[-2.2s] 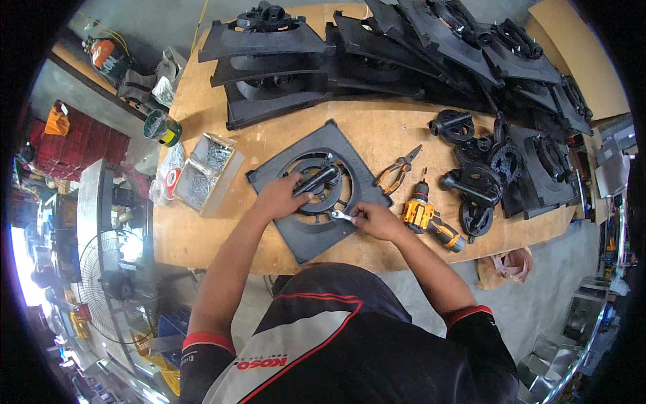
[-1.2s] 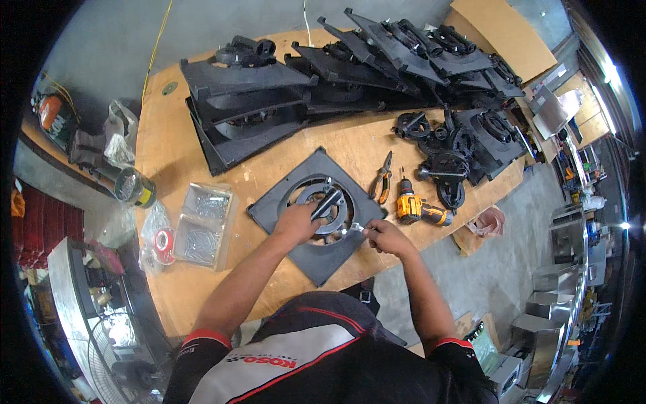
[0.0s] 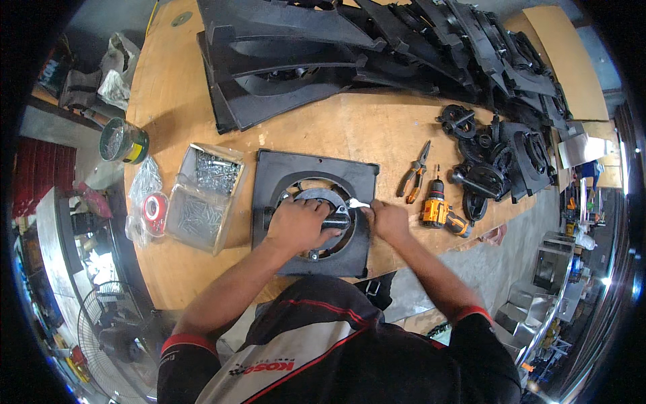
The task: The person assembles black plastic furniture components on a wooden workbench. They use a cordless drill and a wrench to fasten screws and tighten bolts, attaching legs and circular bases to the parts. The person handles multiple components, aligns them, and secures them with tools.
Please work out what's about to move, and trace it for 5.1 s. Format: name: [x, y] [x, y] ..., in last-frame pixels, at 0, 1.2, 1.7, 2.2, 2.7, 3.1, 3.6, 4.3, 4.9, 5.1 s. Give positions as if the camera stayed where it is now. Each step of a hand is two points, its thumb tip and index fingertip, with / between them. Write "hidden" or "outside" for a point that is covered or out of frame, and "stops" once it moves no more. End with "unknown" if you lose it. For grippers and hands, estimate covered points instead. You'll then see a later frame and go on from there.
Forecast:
silver combination wrench: [359, 204] [363, 199] [359, 207] [365, 205] [364, 203] [362, 211] [291, 170] [314, 169] [312, 186] [309, 184]
left hand: [337, 233]/[320, 212] [338, 234]/[320, 213] [337, 233]/[321, 212] [338, 235]/[322, 212] [339, 235]/[325, 212] [340, 236]/[329, 211] [353, 236]/[344, 218] [352, 237]/[345, 219] [322, 225]/[316, 209] [290, 213]/[273, 195]
right hand: [362, 210]/[373, 212] [366, 205]/[376, 198] [359, 210]/[369, 217] [369, 210]/[381, 207] [363, 210]/[376, 200] [364, 214]/[377, 218] [284, 164]/[280, 160] [314, 162]/[319, 158] [316, 186]/[318, 180] [313, 183]/[311, 175]

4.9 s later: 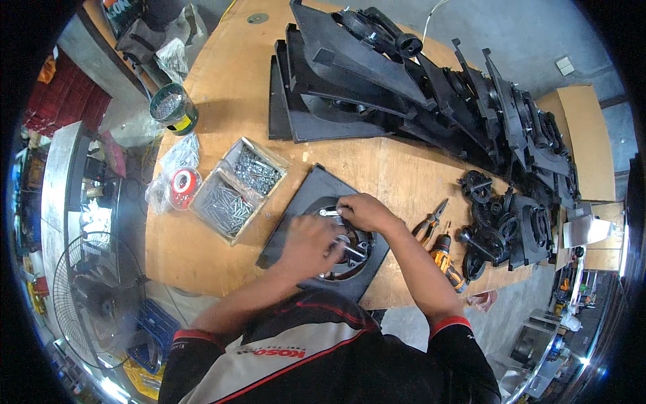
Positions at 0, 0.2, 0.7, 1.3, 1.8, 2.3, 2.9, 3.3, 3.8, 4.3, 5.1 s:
silver combination wrench: [337, 212] [336, 209] [325, 204] [341, 213] [332, 203] [341, 211] [339, 209] [345, 210] [335, 203] [338, 208] [328, 206]
left hand: [342, 247]/[340, 232] [315, 229]/[303, 209] [325, 239]/[307, 213] [327, 241]/[309, 214] [328, 240]/[308, 213] [328, 241]/[309, 214] [328, 241]/[309, 215] [331, 243]/[312, 214] [330, 243]/[312, 216] [325, 239]/[311, 214] [321, 236]/[306, 214]
right hand: [341, 213]/[344, 209] [341, 209]/[341, 202] [332, 199]/[327, 193] [342, 214]/[354, 214] [333, 202]/[339, 191] [344, 208]/[358, 205] [340, 207]/[350, 199] [347, 209]/[354, 202] [337, 200]/[339, 188] [340, 203]/[346, 196] [332, 203]/[335, 194]

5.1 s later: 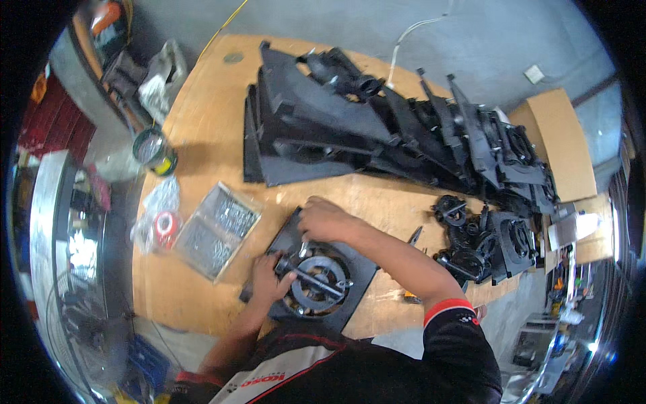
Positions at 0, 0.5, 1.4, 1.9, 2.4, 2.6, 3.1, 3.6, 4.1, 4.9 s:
silver combination wrench: [304, 245] [305, 246] [324, 222] [389, 284] [374, 287] [372, 286] [368, 289] [370, 292] [374, 294] [371, 287]
black square plate with bolted ring assembly: [313, 280] [313, 280] [316, 277] [318, 277] [381, 156] [392, 54] [352, 60] [377, 84] [394, 95] [385, 81]
left hand: [298, 274]/[283, 253] [297, 276]/[282, 255] [301, 271]/[285, 243] [319, 289]/[331, 270] [404, 93]/[365, 70] [405, 10]/outside [354, 35]/[348, 34] [394, 61]/[384, 56] [423, 77]/[405, 65] [277, 303]/[276, 289]
right hand: [307, 242]/[310, 233] [307, 244]/[313, 236] [329, 218]/[334, 218] [392, 287]/[392, 288] [380, 291]/[379, 292] [377, 290]/[376, 292] [371, 293]/[370, 295] [376, 295]/[376, 298] [379, 297]/[380, 301] [376, 292]/[379, 288]

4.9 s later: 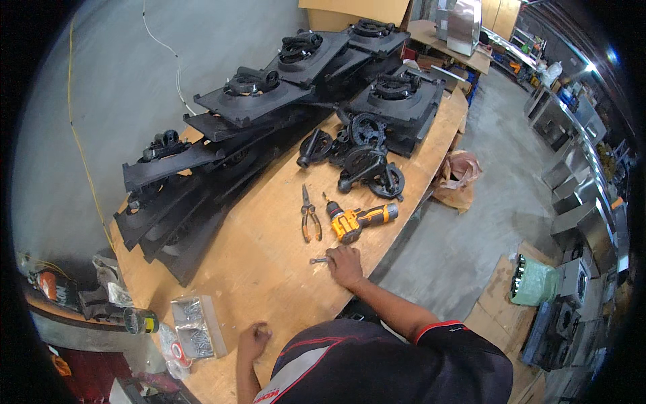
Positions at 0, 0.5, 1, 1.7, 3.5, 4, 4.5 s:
silver combination wrench: [321, 261] [332, 259] [348, 242] hidden hidden [358, 239] [358, 239]
black square plate with pronged round opening: hidden hidden hidden [417, 386] outside [277, 293] [271, 287]
left hand: [271, 334]/[264, 326] [314, 279]/[305, 272] [343, 253]/[333, 250] [322, 313]/[318, 313] [396, 393]/outside [323, 324]/[296, 309] [312, 319]/[289, 309]
right hand: [328, 259]/[329, 254] [356, 265]/[352, 259] [377, 227]/[368, 206] [342, 249]/[332, 242] [343, 279]/[325, 271] [374, 216]/[365, 205] [371, 170]/[376, 149]

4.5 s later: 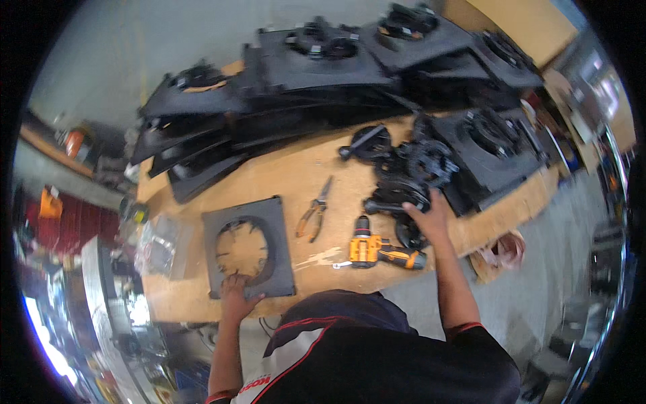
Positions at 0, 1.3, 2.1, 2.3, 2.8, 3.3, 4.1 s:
black burner ring with tube: [400, 197] [244, 259] [250, 246] [249, 244] [245, 255] [248, 250] [246, 246]
left hand: [262, 299]/[249, 278] [230, 285]/[228, 265] [227, 263]/[231, 246] [239, 278]/[236, 258] [235, 264]/[229, 252] [236, 268]/[233, 261] [234, 266]/[233, 259]
right hand: [406, 207]/[428, 186] [248, 258]/[263, 241] [262, 240]/[278, 229] [251, 228]/[265, 217] [234, 265]/[234, 253] [235, 255]/[232, 246] [254, 251]/[251, 237]

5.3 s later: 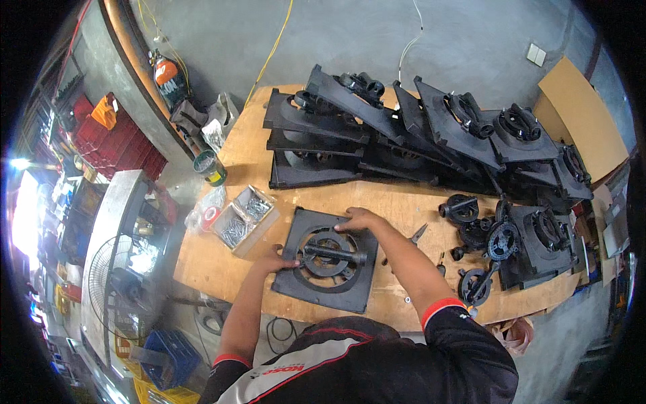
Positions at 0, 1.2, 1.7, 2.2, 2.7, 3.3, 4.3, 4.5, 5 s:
black square plate with pronged round opening: [327, 259] [310, 258] [317, 267] [329, 268] stops
black burner ring with tube: [328, 254] [310, 261] [316, 268] [330, 270] stops
small silver bolt: hidden hidden hidden hidden hidden hidden [267, 270] [325, 262] [329, 290]
left hand: [298, 264]/[279, 248] [289, 286]/[279, 272] [305, 309]/[299, 290] [329, 321]/[330, 296] [239, 232]/[239, 223] [243, 228]/[245, 224] [263, 260]/[265, 256] [242, 233]/[241, 228] [246, 241]/[245, 237]
right hand: [336, 230]/[349, 214] [352, 258]/[346, 244] [360, 264]/[354, 260] [387, 281]/[375, 268] [384, 275]/[383, 260] [396, 300]/[400, 291] [264, 274]/[266, 258] [320, 267]/[324, 259] [328, 294]/[336, 290]

